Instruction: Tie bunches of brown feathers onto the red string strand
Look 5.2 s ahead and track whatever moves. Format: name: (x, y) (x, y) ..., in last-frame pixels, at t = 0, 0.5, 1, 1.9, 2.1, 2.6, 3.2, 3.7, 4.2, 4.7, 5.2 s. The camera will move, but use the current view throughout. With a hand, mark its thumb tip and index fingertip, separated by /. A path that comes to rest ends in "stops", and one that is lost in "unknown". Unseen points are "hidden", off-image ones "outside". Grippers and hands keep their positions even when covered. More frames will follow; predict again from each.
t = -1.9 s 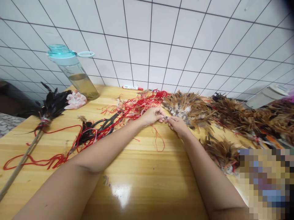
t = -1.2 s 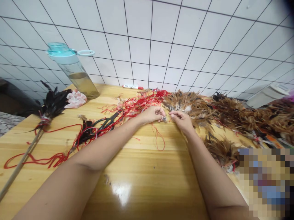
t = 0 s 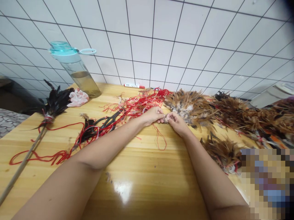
left hand: (166, 116)/(164, 116) (168, 122)/(168, 121) (167, 123)/(167, 122) (169, 122)/(168, 122) (168, 120)/(167, 119) (168, 120)/(170, 117) (166, 113)/(166, 112) (167, 118)/(169, 117) (169, 118)/(168, 117) (167, 118)/(167, 116) (165, 116)/(166, 115)

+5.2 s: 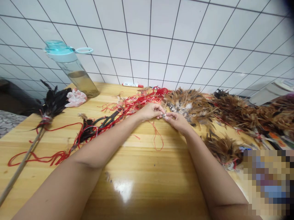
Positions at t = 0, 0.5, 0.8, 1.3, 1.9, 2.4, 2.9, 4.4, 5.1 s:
right hand: (165, 118)/(165, 117) (165, 118)/(163, 118) (166, 117)/(164, 118) (167, 116)/(167, 116) (166, 117)/(165, 117) (168, 115)/(165, 118) (168, 114)/(166, 118) (170, 113)/(169, 116) (165, 116)/(165, 121)

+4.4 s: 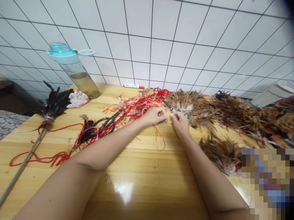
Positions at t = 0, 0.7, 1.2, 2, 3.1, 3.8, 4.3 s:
small bunch of brown feathers: (166, 118) (167, 118) (166, 119) (169, 117) (171, 107) (175, 104) (175, 105)
left hand: (166, 118)/(165, 119) (166, 117)/(166, 117) (165, 120)/(165, 123) (168, 120)/(167, 120) (169, 113)/(168, 111) (164, 113)/(164, 115) (171, 110)/(167, 113)
right hand: (170, 115)/(170, 117) (165, 118)/(166, 122) (169, 117)/(166, 116) (171, 117)/(170, 118) (168, 114)/(172, 118) (174, 110)/(174, 115) (174, 110)/(173, 115)

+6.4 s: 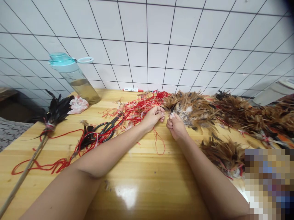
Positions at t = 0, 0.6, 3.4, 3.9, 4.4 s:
small bunch of brown feathers: (172, 108) (159, 112) (172, 104) (167, 105) (172, 105)
left hand: (165, 114)/(164, 112) (162, 115)/(162, 112) (51, 103)/(55, 100) (165, 123)/(166, 117) (64, 70)/(61, 85)
right hand: (169, 113)/(172, 118) (163, 118)/(165, 125) (172, 112)/(174, 116) (166, 114)/(168, 121) (173, 112)/(174, 117)

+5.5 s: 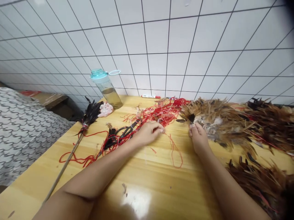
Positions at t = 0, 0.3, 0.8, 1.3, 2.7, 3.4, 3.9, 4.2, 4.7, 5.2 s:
small bunch of brown feathers: (190, 116) (176, 122) (167, 125) (165, 126) (167, 128) (173, 123) (176, 122) (177, 121) (172, 125) (178, 122)
short white string: hidden hidden hidden hidden hidden (141, 146) (144, 145) (154, 120) (166, 132) (173, 134)
left hand: (163, 130)/(164, 132) (171, 134)/(169, 130) (171, 132)/(168, 132) (171, 135)/(169, 136) (171, 135)/(169, 141) (145, 125)/(147, 124) (142, 138)/(143, 141) (147, 117)/(148, 118) (160, 129)/(161, 130) (166, 140)/(163, 141)
right hand: (191, 123)/(192, 130) (177, 129)/(178, 138) (171, 134)/(172, 141) (168, 137)/(168, 143) (168, 138)/(167, 144) (173, 131)/(177, 139) (174, 131)/(177, 138) (174, 132)/(177, 138) (171, 134)/(174, 138) (182, 130)/(180, 134)

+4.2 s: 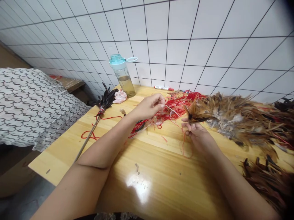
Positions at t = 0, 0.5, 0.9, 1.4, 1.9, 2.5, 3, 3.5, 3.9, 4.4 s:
small bunch of brown feathers: (193, 114) (188, 117) (194, 115) (166, 143) (190, 115) (168, 135) (190, 117) (182, 120) (166, 134) (190, 116)
short white string: (171, 109) (181, 123) (187, 126) (178, 134) (190, 127) (177, 128) (189, 128) (187, 129) (176, 133) (187, 128)
left hand: (164, 106)/(164, 107) (175, 120)/(176, 120) (180, 130)/(177, 131) (180, 123)/(177, 126) (185, 134)/(184, 137) (178, 124)/(177, 127) (185, 131)/(184, 134) (186, 135)/(184, 137) (178, 128)/(176, 131) (183, 125)/(182, 129)
right hand: (189, 124)/(191, 130) (186, 125)/(188, 130) (197, 123)/(194, 128) (181, 137)/(176, 140) (194, 125)/(191, 130) (180, 136)/(177, 140) (186, 127)/(189, 131) unknown

